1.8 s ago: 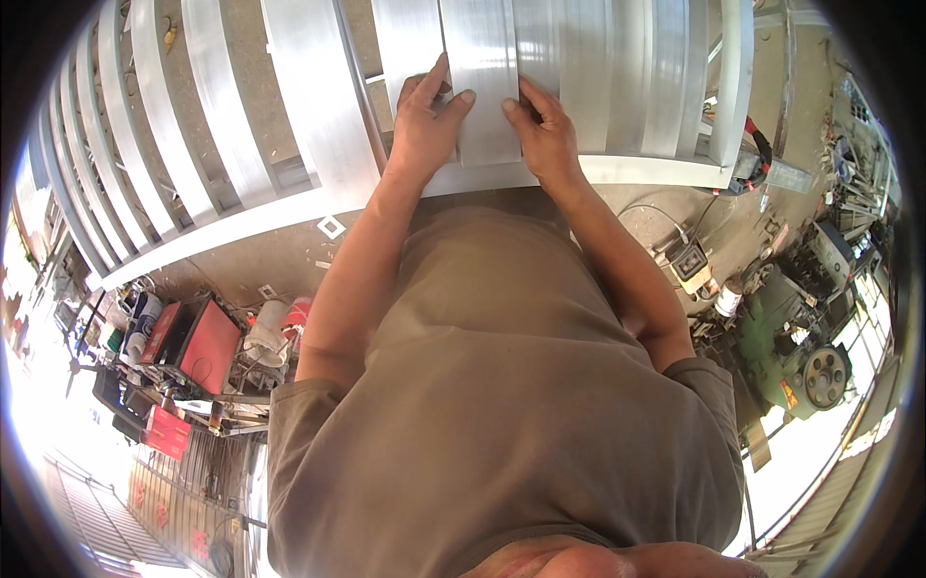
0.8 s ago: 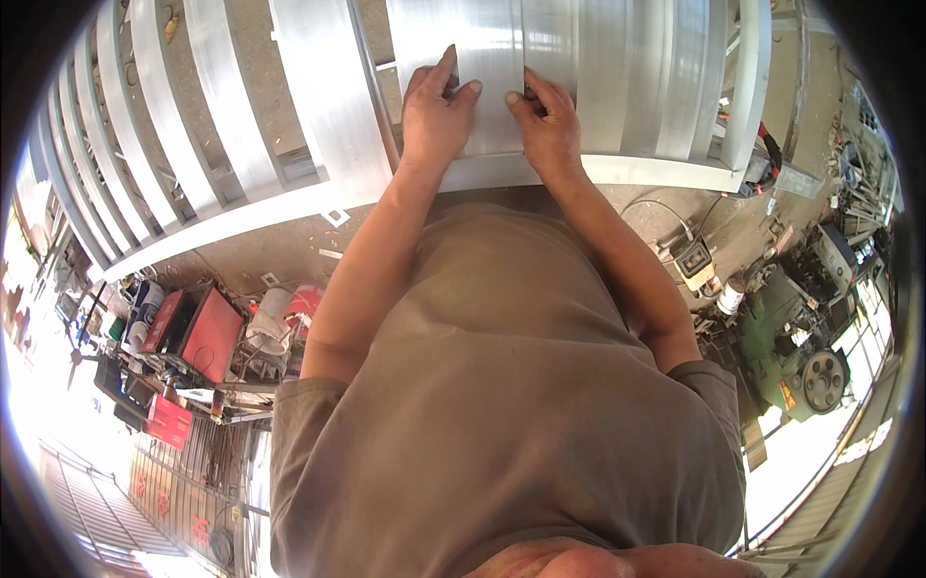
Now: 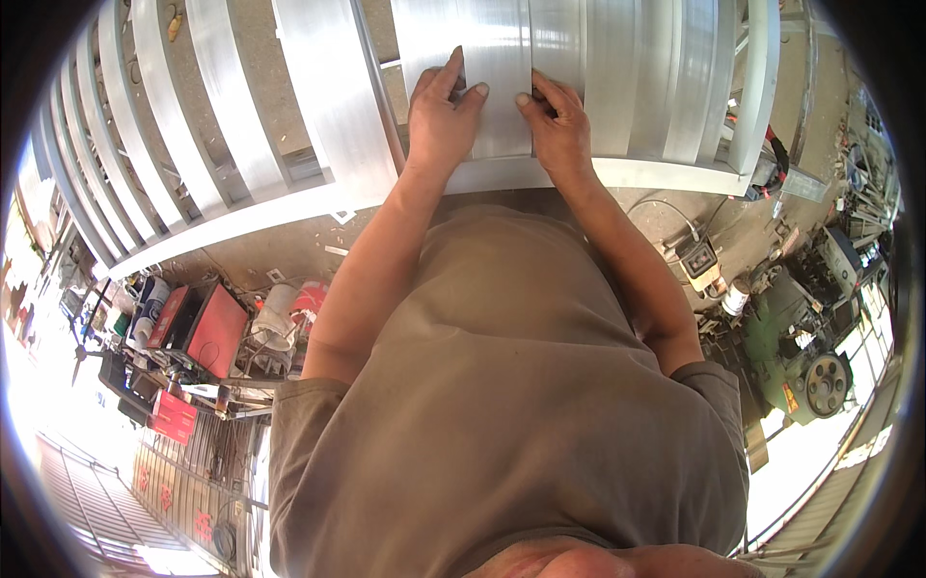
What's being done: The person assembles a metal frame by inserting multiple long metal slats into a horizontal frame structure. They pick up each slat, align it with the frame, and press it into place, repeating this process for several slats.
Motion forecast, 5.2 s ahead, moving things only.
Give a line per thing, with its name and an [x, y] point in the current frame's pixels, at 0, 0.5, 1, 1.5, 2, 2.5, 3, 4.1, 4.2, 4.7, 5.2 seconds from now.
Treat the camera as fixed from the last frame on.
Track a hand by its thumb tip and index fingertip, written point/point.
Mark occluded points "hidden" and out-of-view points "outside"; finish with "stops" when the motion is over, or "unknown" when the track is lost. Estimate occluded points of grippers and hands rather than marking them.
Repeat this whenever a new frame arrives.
long aluminum slat: [496, 65] [496, 66] [495, 66] [490, 68] [505, 64] [485, 53] [488, 29] outside stops
long aluminum slat: [330, 79] [330, 79] [330, 79] [330, 79] [330, 79] [330, 79] [330, 79] [115, 46] [101, 71] [83, 98] hidden
left hand: [488, 91]/[458, 53] [483, 92]/[459, 56] [482, 92]/[456, 56] [476, 91]/[451, 55] [491, 90]/[464, 51] [475, 98]/[445, 62] [484, 106]/[453, 71] [253, 149]/[261, 128] [227, 156]/[235, 138] [195, 157]/[206, 145] [248, 141]/[251, 120]
right hand: [520, 100]/[527, 77] [519, 102]/[528, 77] [519, 101]/[525, 76] [513, 100]/[520, 76] [529, 99]/[539, 73] [513, 110]/[522, 84] [521, 123]/[529, 97] [266, 136]/[318, 84] [239, 145]/[287, 94] [208, 146]/[237, 97] [264, 126]/[304, 65]

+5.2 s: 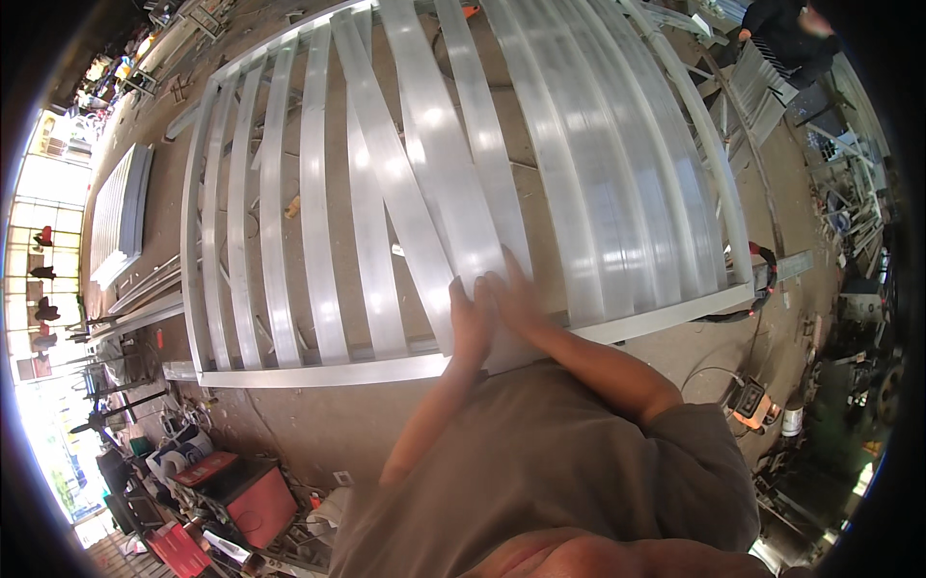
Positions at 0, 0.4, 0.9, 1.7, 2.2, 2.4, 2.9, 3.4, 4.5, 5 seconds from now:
long aluminum slat: [449, 159] [517, 164] [529, 156] [517, 225] [510, 271] stops
left hand: [479, 282]/[464, 277] [525, 282]/[508, 277] [534, 268]/[521, 265] [523, 296]/[497, 275] [512, 286]/[490, 261] stops
right hand: [487, 277]/[502, 250] [537, 278]/[548, 256] [546, 261]/[559, 242] [528, 264]/[541, 244] [536, 301]/[540, 288] [536, 302]/[541, 292] [533, 299]/[538, 285] stops

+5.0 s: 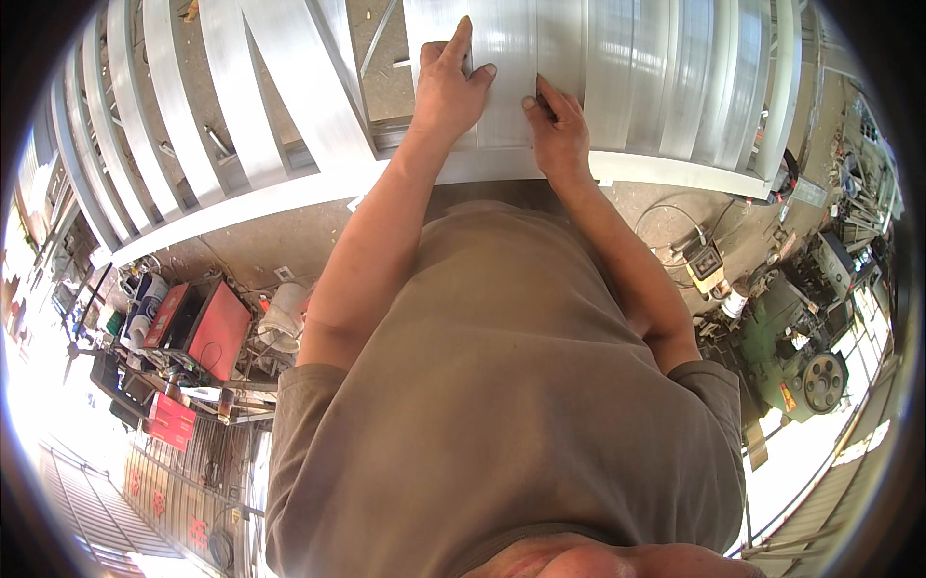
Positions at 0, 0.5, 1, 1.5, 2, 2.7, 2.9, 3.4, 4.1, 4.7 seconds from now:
long aluminum slat: [505, 58] [504, 57] [382, 61] stops
long aluminum slat: [305, 72] [305, 72] [284, 40] outside outside outside outside outside [346, 81] [360, 92]
left hand: [490, 71]/[462, 25] [491, 70]/[459, 26] [316, 121]/[270, 121] [263, 98]/[266, 93] [312, 84]/[308, 78] [322, 78]/[321, 78] [324, 76]/[320, 75] [327, 75]/[321, 76] [304, 129]/[290, 85] [313, 126]/[297, 83]
right hand: [526, 102]/[535, 78] [533, 105]/[543, 82] [401, 148]/[405, 111] [288, 121]/[334, 91] [339, 118]/[382, 105] [350, 109]/[396, 96] [350, 107]/[393, 96] [353, 107]/[392, 97] [347, 100]/[370, 86] [354, 111]/[379, 71]

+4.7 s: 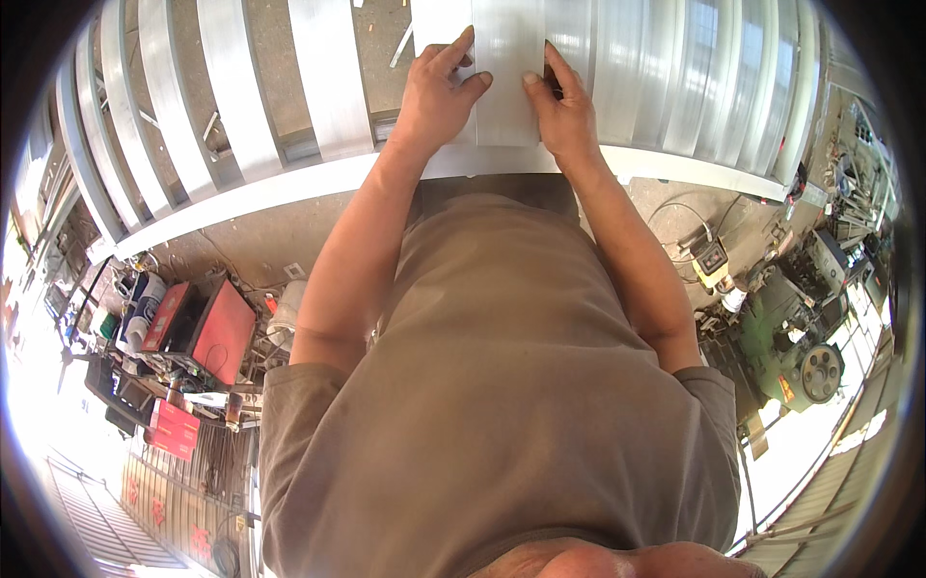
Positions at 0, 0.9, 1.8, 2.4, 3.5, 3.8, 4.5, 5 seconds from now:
long aluminum slat: [509, 62] [510, 68] [512, 68] [511, 68] [510, 65] [511, 66] [512, 66] outside
right hand: [524, 77]/[544, 49] [525, 74]/[542, 46] [527, 74]/[541, 47] [526, 73]/[541, 45] [526, 74]/[542, 47] [529, 73]/[542, 47] [531, 73]/[544, 46] [574, 119]/[582, 91]

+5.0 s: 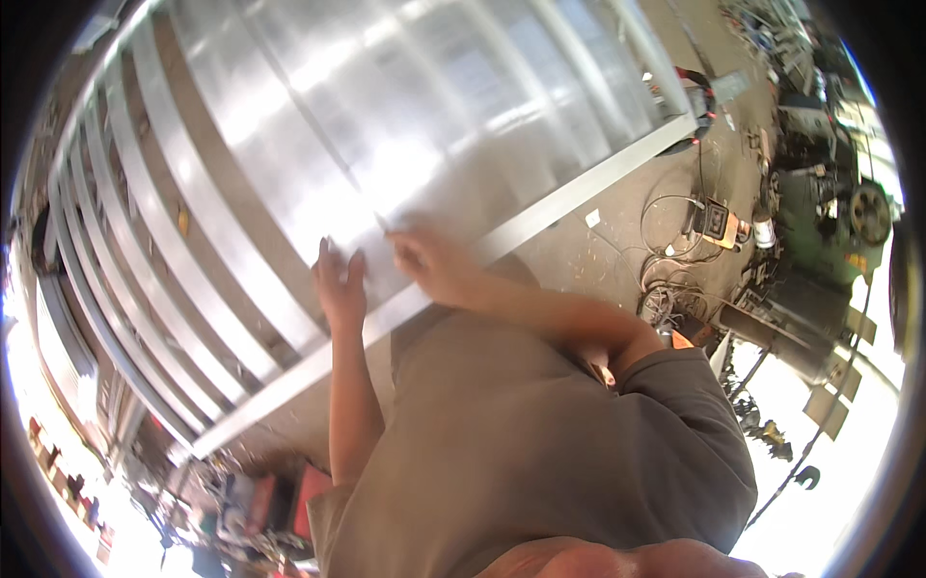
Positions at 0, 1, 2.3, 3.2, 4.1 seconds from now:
left hand: [357, 257]/[325, 239] [476, 242]/[448, 216] [751, 97]/[736, 74] unknown
right hand: [401, 259]/[394, 235] [622, 269]/[619, 256] [771, 145]/[761, 140] [737, 40]/[722, 37] [745, 5]/outside

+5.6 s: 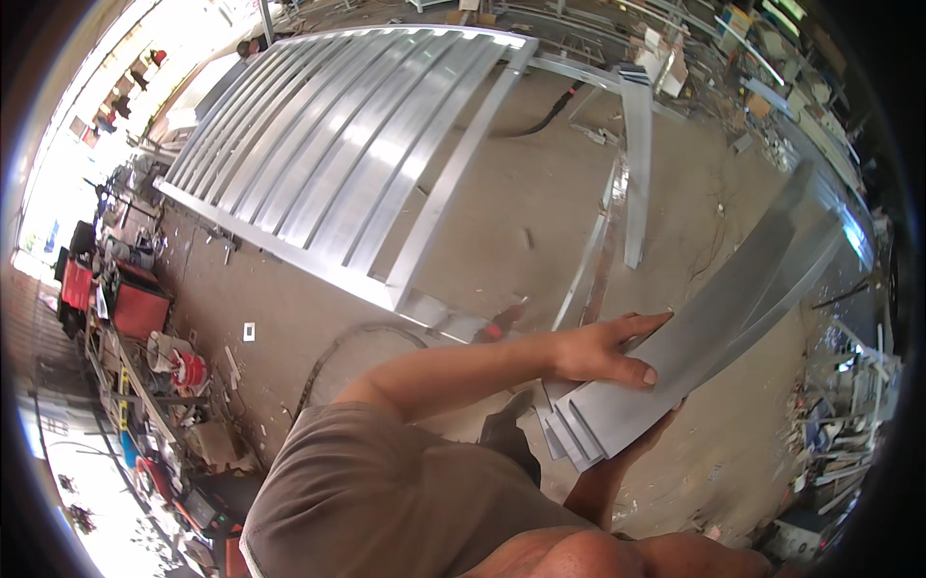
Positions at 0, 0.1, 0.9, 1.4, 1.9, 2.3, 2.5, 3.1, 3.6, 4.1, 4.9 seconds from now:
bundle of aluminum slats: [716, 315] [715, 307] [225, 224] [198, 180] [213, 145] [213, 128] [214, 120] [229, 106] [234, 125] [244, 128] [252, 121]
left hand: [650, 384]/[660, 320] [591, 412]/[629, 328] [142, 334]/[148, 288] [147, 222]/[155, 210] [154, 175]/[162, 169] [150, 156]/[158, 148] [154, 141]/[163, 135] [171, 119]/[179, 114] [176, 126]/[184, 120] [179, 132]/[187, 125] [175, 130]/[177, 122]
right hand: [674, 407]/[669, 379] [646, 424]/[650, 382] [158, 313]/[171, 299] [158, 215]/[174, 216] [164, 173]/[179, 176] [161, 157]/[176, 156] [164, 140]/[177, 141] [185, 120]/[189, 125] [193, 132]/[203, 135] [195, 127]/[203, 131] [186, 125]/[195, 131]

